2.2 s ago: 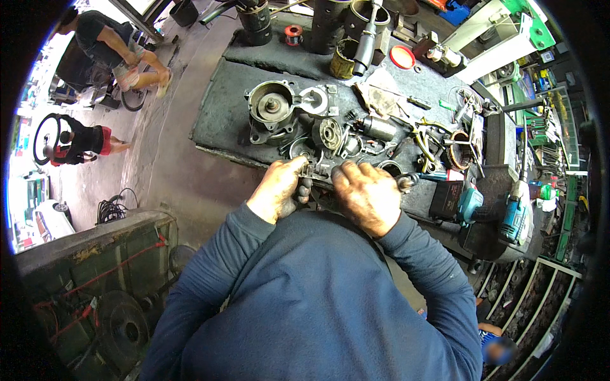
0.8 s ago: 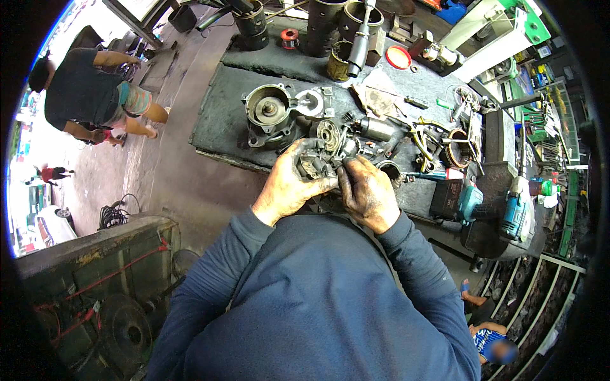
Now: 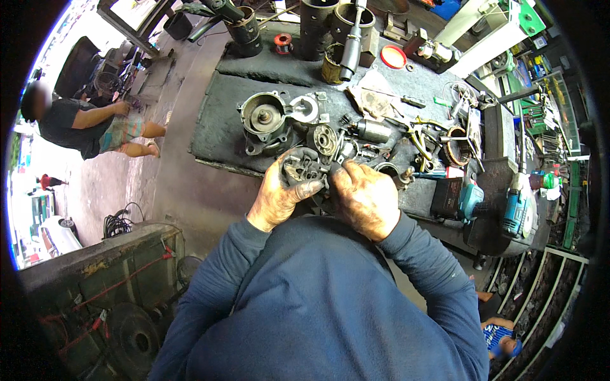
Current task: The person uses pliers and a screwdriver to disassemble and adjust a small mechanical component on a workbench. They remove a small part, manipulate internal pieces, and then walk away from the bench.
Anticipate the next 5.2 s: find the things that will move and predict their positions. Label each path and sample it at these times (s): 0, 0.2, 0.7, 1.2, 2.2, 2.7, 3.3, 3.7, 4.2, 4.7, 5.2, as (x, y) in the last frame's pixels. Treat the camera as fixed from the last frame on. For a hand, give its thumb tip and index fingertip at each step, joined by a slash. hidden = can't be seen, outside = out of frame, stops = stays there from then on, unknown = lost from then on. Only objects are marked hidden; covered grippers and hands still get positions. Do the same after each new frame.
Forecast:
round metal brush holder plate: (304, 170) (303, 170) (298, 169) (299, 169) (312, 156) (307, 170) (307, 166) (305, 165) (306, 171) stops
screwdriver with worn handle: (403, 178) (400, 172) (401, 167) (400, 176) (404, 170) (408, 186) (405, 190) (410, 189) (404, 170) (415, 179) (409, 175)
left hand: (317, 186)/(313, 154) (318, 186)/(309, 153) (318, 189)/(308, 148) (317, 189)/(306, 145) (323, 183)/(307, 124) (326, 190)/(312, 149) (325, 183)/(310, 153) (325, 183)/(311, 152) (324, 192)/(319, 160) (321, 187)/(314, 164) (323, 190)/(315, 153)
right hand: (338, 192)/(339, 180) (338, 194)/(337, 181) (337, 190)/(336, 174) (333, 193)/(332, 173) (342, 181)/(343, 170) (342, 197)/(338, 179) (340, 183)/(343, 172) (342, 186)/(343, 174) (343, 186)/(341, 171) (351, 190)/(347, 175) (342, 193)/(344, 172)

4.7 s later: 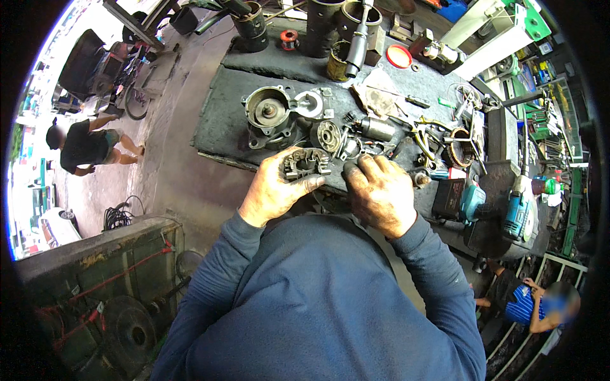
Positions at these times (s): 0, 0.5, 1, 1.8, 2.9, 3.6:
screwdriver with worn handle: (418, 178) (412, 174) (400, 178) (395, 176) (406, 172) (400, 194)
left hand: (324, 183)/(318, 160) (325, 186)/(319, 149) (299, 145)/(316, 153) (299, 144)/(312, 149) (315, 170)/(319, 140) (330, 184)/(317, 139)
right hand: (354, 187)/(350, 172) (345, 190)/(347, 169) (339, 181)/(341, 172) (336, 189)/(337, 179) (343, 193)/(340, 174) (343, 190)/(342, 170)

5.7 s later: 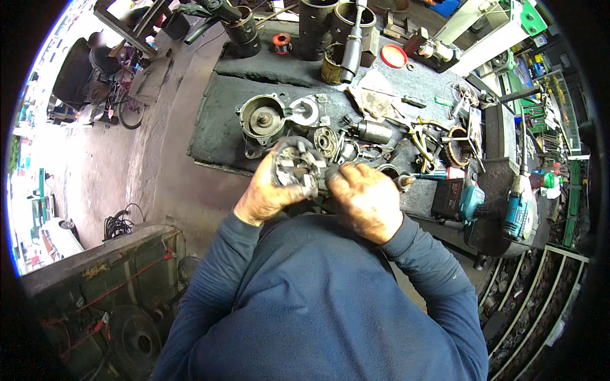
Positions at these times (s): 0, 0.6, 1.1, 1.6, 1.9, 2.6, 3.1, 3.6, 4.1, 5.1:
round metal brush holder plate: (298, 169) (312, 172) (308, 174) (306, 170) (305, 172) (304, 180) (310, 181) (312, 175) (306, 175) (313, 176)
screwdriver with worn handle: (403, 181) (407, 162) (409, 170) (403, 177) (406, 172) (401, 163) (398, 159) (406, 167) (408, 170) (400, 156)
left hand: (310, 195)/(304, 142) (321, 200)/(321, 144) (318, 202)/(318, 144) (322, 187)/(321, 154) (315, 189)/(318, 164) (297, 163)/(314, 166) (300, 160)/(314, 169) (301, 158)/(316, 167) (297, 159)/(314, 168) (307, 160)/(322, 169)
right hand: (340, 195)/(336, 182) (348, 195)/(344, 180) (351, 181)/(348, 169) (342, 187)/(339, 176) (344, 188)/(345, 179) (344, 186)/(339, 170) (344, 192)/(338, 180) (346, 186)/(344, 172) (344, 182)/(346, 169) (344, 189)/(343, 178)

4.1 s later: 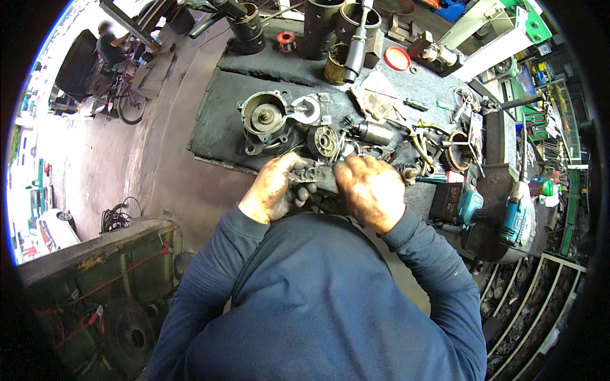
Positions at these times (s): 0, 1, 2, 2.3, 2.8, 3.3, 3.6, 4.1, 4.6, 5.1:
round metal brush holder plate: (305, 175) (312, 177) (323, 168) (327, 178) (314, 173) (318, 174) (310, 170) (311, 167) (318, 173) (318, 167)
screwdriver with worn handle: (408, 174) (400, 160) (410, 166) (414, 170) (423, 174) (406, 160) (409, 164) (432, 176) (427, 173) (396, 163)
left hand: (297, 159)/(314, 169) (307, 160)/(321, 170) (335, 186)/(328, 162) (325, 190)/(319, 170) (327, 189)/(318, 169) (328, 191)/(315, 172) (326, 190)/(319, 171) (327, 185)/(319, 164) (327, 188)/(315, 165) (334, 185)/(321, 150)
right hand: (343, 184)/(345, 171) (343, 190)/(343, 179) (344, 192)/(354, 180) (349, 198)/(355, 185) (360, 190)/(365, 181) (349, 193)/(346, 179) (348, 190)/(348, 178) (359, 175)/(357, 159) (357, 171)/(359, 158) (339, 168)/(335, 155)

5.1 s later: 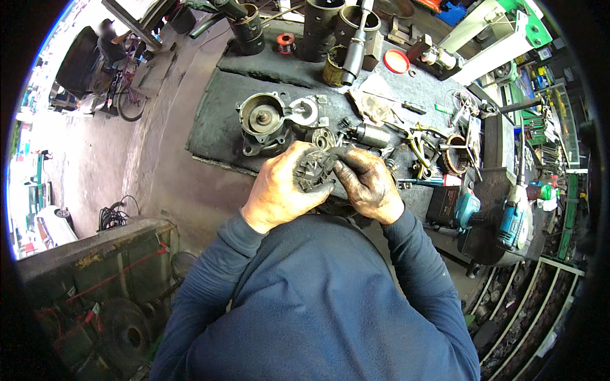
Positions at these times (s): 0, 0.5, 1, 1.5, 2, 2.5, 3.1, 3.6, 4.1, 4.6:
round metal brush holder plate: (314, 170) (321, 161) (316, 163) (315, 178) (318, 186) (316, 180) (297, 156) (297, 158) (294, 166) (287, 177)
screwdriver with worn handle: (392, 166) (392, 164) (406, 168) (405, 165) (409, 161) (402, 155) (383, 181) (391, 178) (387, 185) (390, 193)
left hand: (329, 187)/(317, 153) (324, 173)/(322, 147) (326, 177)/(320, 154) (316, 161)/(329, 161) (319, 162)/(331, 173) (314, 158)/(326, 168) (280, 132)/(293, 138) (275, 132)/(286, 136) (281, 137)/(303, 150) (274, 155)/(300, 161)
right hand: (335, 170)/(331, 158) (338, 170)/(334, 152) (345, 169)/(348, 159) (346, 172)/(347, 155) (349, 189)/(346, 168) (348, 183)/(345, 174) (323, 179)/(325, 166) (329, 182)/(330, 170) (322, 190)/(326, 179) (319, 200)/(320, 181)

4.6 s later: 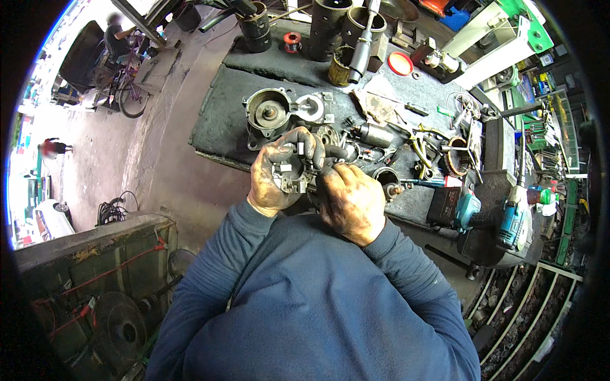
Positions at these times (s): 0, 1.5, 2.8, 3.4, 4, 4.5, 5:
round metal brush holder plate: (293, 170) (304, 156) (305, 147) (284, 143) (278, 147) (279, 146) (272, 140)
screwdriver with worn handle: (393, 190) (347, 179) (325, 160) (308, 163) (302, 165) (303, 161) (308, 165)
left hand: (280, 148)/(306, 155) (288, 137)/(304, 139) (287, 117)/(302, 115) (263, 115)/(280, 113) (257, 119)/(276, 116) (256, 116)/(275, 113) (254, 115)/(273, 110)
right hand: (322, 195)/(324, 176) (351, 196)/(349, 165) (327, 172)/(333, 158) (314, 173)/(319, 164) (316, 189)/(313, 161) (307, 173)/(315, 166) (311, 174)/(319, 172)

